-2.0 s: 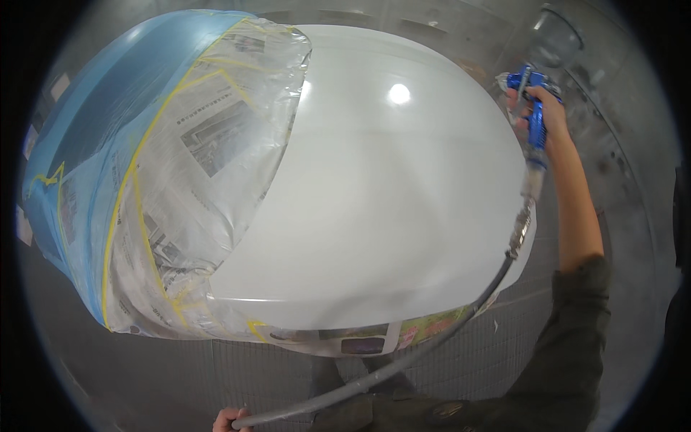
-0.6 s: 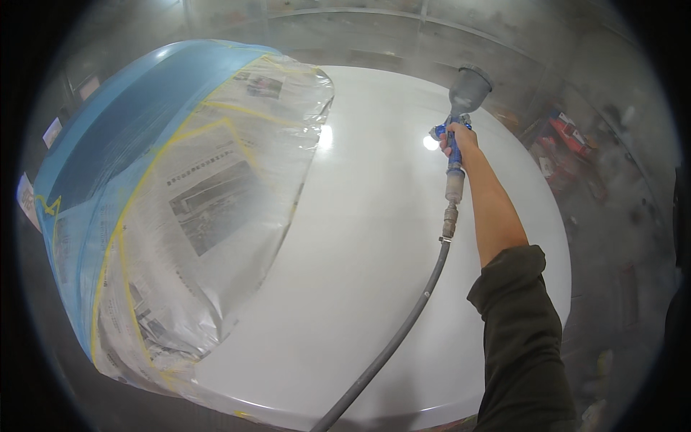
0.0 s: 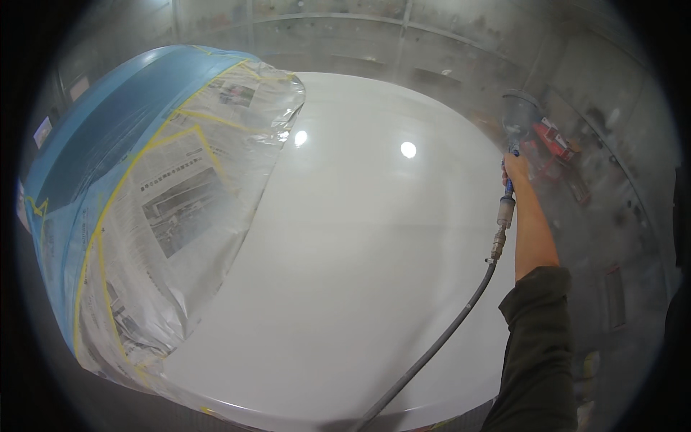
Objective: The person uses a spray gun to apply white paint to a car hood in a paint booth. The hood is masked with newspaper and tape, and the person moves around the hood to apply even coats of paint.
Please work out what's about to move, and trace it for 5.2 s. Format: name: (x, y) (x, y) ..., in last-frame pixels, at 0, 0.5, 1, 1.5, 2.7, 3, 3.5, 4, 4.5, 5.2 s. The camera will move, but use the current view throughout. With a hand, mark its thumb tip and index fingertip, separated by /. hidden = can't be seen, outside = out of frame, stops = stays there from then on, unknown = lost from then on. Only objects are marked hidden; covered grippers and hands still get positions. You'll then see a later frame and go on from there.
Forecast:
blue spray gun with gray cup: (514, 147) (433, 130) (323, 111) (348, 123) (458, 163) (388, 147) (293, 143) (421, 170) (521, 190) (392, 184)
gray air hose: (434, 350) (372, 359) (278, 351) (330, 373) (389, 399) (338, 401) (339, 402) (389, 423) (391, 421) outside
right hand: (503, 157)/(503, 164) (421, 141)/(422, 143) (311, 121)/(313, 125) (337, 134)/(340, 138) (446, 174)/(447, 177) (375, 161)/(378, 161) (284, 151)/(284, 158) (414, 182)/(415, 185) (512, 200)/(514, 203) (380, 197)/(382, 201)

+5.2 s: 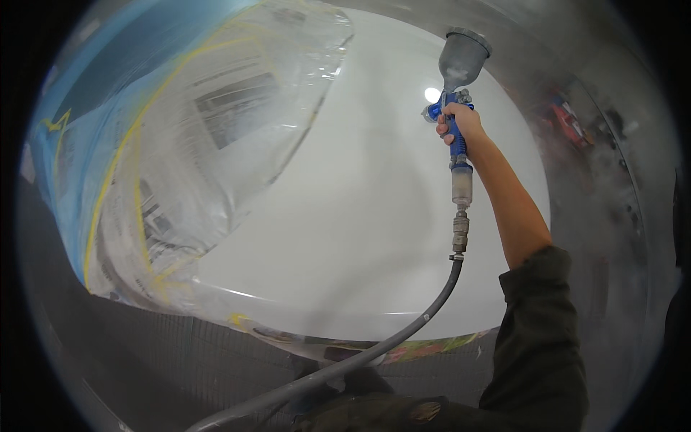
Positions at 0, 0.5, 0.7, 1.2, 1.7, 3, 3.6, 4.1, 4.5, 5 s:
blue spray gun with gray cup: (455, 100) (360, 87) (406, 106) (530, 162) (543, 180) (432, 166) (562, 205) (475, 202) (320, 173) (369, 213)
gray air hose: (352, 362) (378, 365) (375, 386) (415, 385) (396, 385) outside (403, 413) outside outside outside
left hand: outside outside outside (238, 428)/(234, 426) (234, 424)/(229, 431) outside outside outside outside outside
right hand: (443, 109)/(444, 114) (351, 97)/(350, 105) (399, 118)/(399, 124) (523, 170)/(521, 176) (535, 187)/(535, 192) (429, 178)/(428, 185) (551, 216)/(552, 221) (462, 213)/(462, 220) (305, 189)/(308, 190) (361, 227)/(362, 232)

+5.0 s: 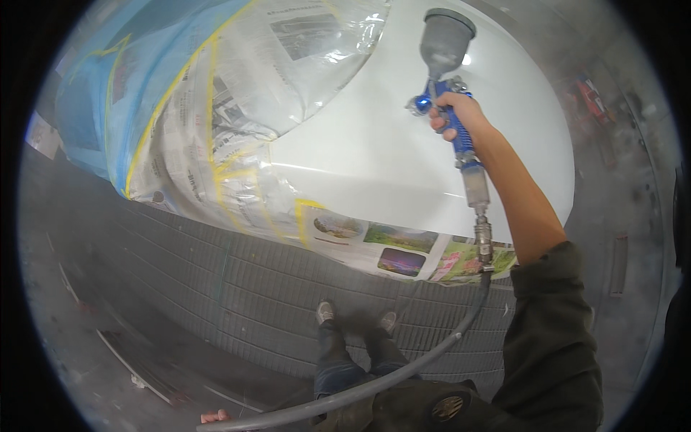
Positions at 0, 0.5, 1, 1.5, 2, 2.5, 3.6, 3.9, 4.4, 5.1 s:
blue spray gun with gray cup: (444, 91) (570, 151) (562, 156) (460, 110) (315, 93) (439, 140) (602, 230) (587, 243) (521, 247) (313, 231)
gray air hose: (380, 383) (448, 365) (426, 369) (336, 389) (295, 410) (350, 418) (488, 347) (477, 361) (356, 382) (237, 367)
left hand: (221, 414)/(217, 418) (284, 414)/(283, 419) (257, 412)/(254, 421) (201, 401)/(204, 411) (187, 403)/(188, 409) (213, 406)/(208, 405) (401, 395)/(397, 398) (390, 392)/(388, 396) (251, 380)/(250, 384) (177, 374)/(181, 386)
right hand: (438, 101)/(438, 107) (563, 157)/(562, 160) (555, 163)/(555, 167) (448, 122)/(448, 126) (306, 108)/(306, 112) (434, 155)/(431, 158) (594, 234)/(593, 237) (581, 249)/(579, 251) (513, 257)/(510, 255) (311, 258)/(315, 224)

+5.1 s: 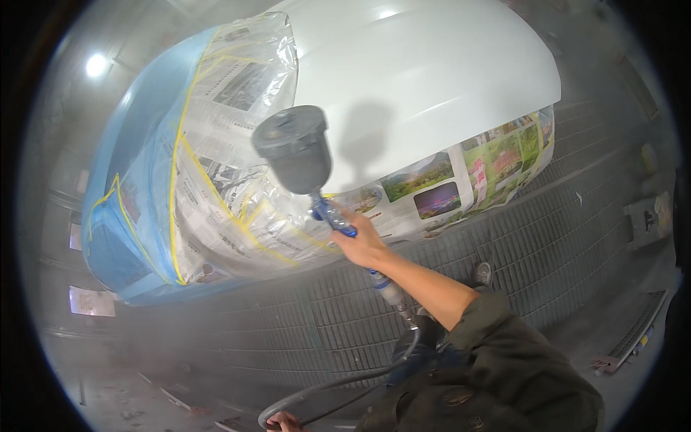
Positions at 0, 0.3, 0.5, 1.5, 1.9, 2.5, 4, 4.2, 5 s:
blue spray gun with gray cup: (326, 210) (416, 190) (488, 164) (600, 106) (589, 113) (584, 59) (566, 48) (572, 76) (534, 30)
gray air hose: (335, 382) (375, 375) (418, 357) (586, 240) (594, 230) (614, 182) (623, 135) (631, 151) (601, 101)
left hand: (275, 410)/(283, 421) (294, 396)/(301, 403) (331, 379)/(336, 383) (553, 277)/(556, 294) (563, 226)/(566, 237) (605, 190)/(611, 203) (648, 166)/(652, 166) (657, 175)/(659, 172) (630, 123)/(631, 122)
right hand: (337, 232)/(327, 204) (414, 214)/(410, 190) (485, 184)/(486, 182) (601, 117)/(597, 109) (600, 129)/(586, 109) (591, 70)/(588, 71) (575, 56)/(569, 56) (581, 81)/(574, 81) (543, 35)/(542, 36)

